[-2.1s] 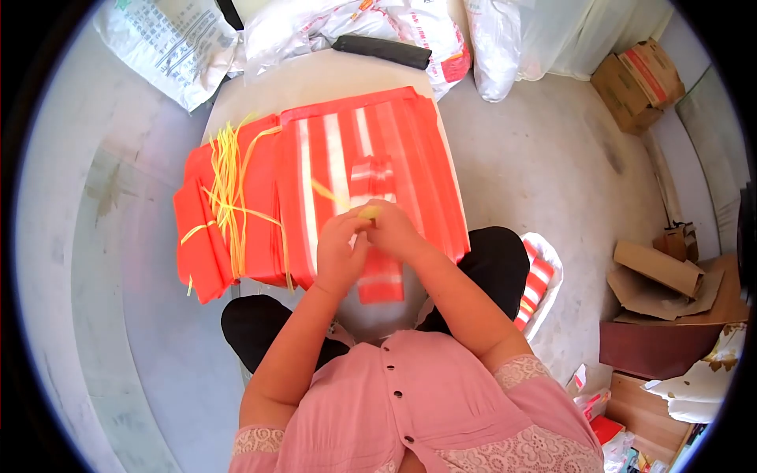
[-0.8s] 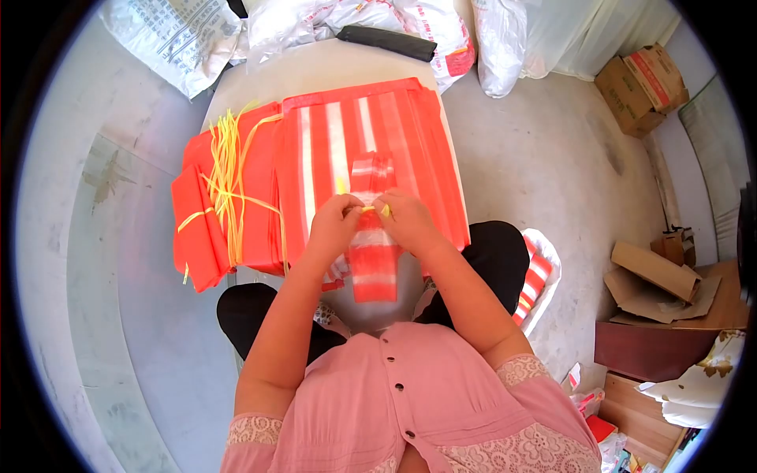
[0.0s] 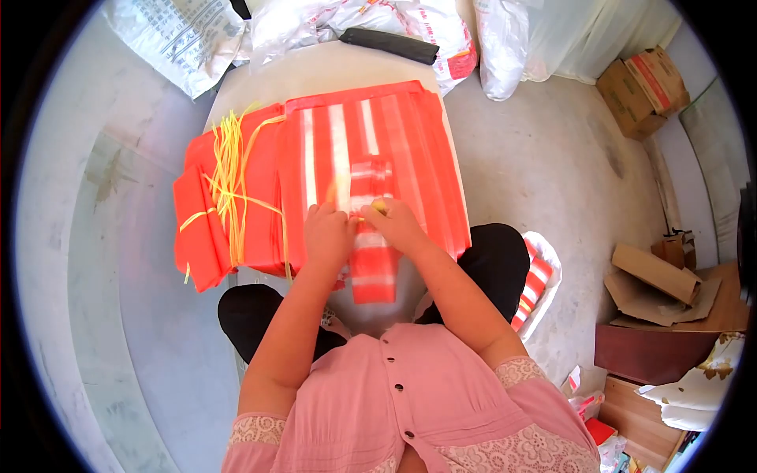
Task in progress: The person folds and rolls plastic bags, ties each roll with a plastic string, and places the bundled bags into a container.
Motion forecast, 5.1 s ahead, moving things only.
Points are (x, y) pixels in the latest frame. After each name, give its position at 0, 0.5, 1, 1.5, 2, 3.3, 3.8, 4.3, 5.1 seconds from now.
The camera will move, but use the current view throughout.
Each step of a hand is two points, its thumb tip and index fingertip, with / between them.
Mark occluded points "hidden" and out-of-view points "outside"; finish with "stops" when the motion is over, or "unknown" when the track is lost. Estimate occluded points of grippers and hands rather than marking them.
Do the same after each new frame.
red and white striped roll of plastic bags: (373, 229) (372, 231) (373, 231) (375, 231) (374, 231) (351, 254) (352, 256) (354, 268) (502, 216)
yellow plastic string: (367, 213) (365, 208) (363, 209) (368, 213) (366, 217) (349, 240) (347, 243) (352, 260) (504, 218)
left hand: (352, 218)/(343, 222) (362, 210)/(365, 204) (356, 213)/(355, 214) (361, 222)/(358, 220) (356, 217)/(356, 216) (345, 274)/(352, 264) (343, 266)/(336, 248) (343, 272)/(343, 264) (422, 321)/(428, 285)
right hand: (364, 216)/(370, 222) (364, 219)/(365, 217) (370, 221)/(369, 214) (371, 217)/(363, 209) (373, 224)/(363, 220) (375, 245)/(372, 227) (365, 256)/(365, 234) (369, 269)/(370, 254) (494, 270)/(516, 228)

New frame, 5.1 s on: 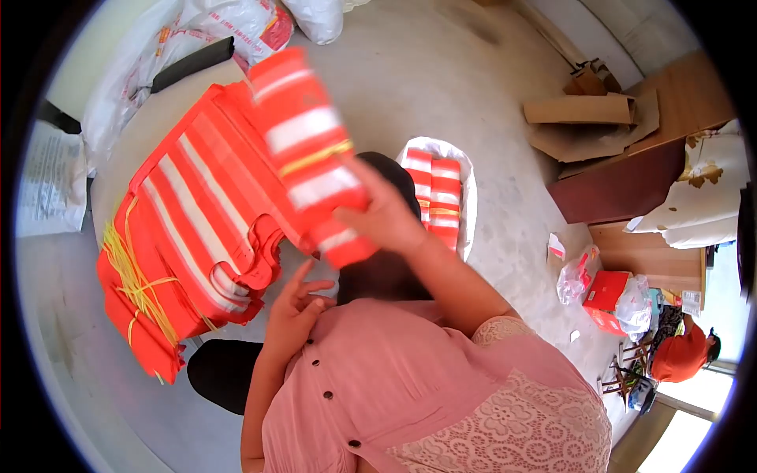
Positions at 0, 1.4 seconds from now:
red and white striped roll of plastic bags: (312, 157) (447, 204)
yellow plastic string: (316, 157) (447, 204)
left hand: (317, 302)/(304, 264) (308, 296)/(308, 288)
right hand: (341, 215)/(337, 158) (429, 239)/(438, 217)

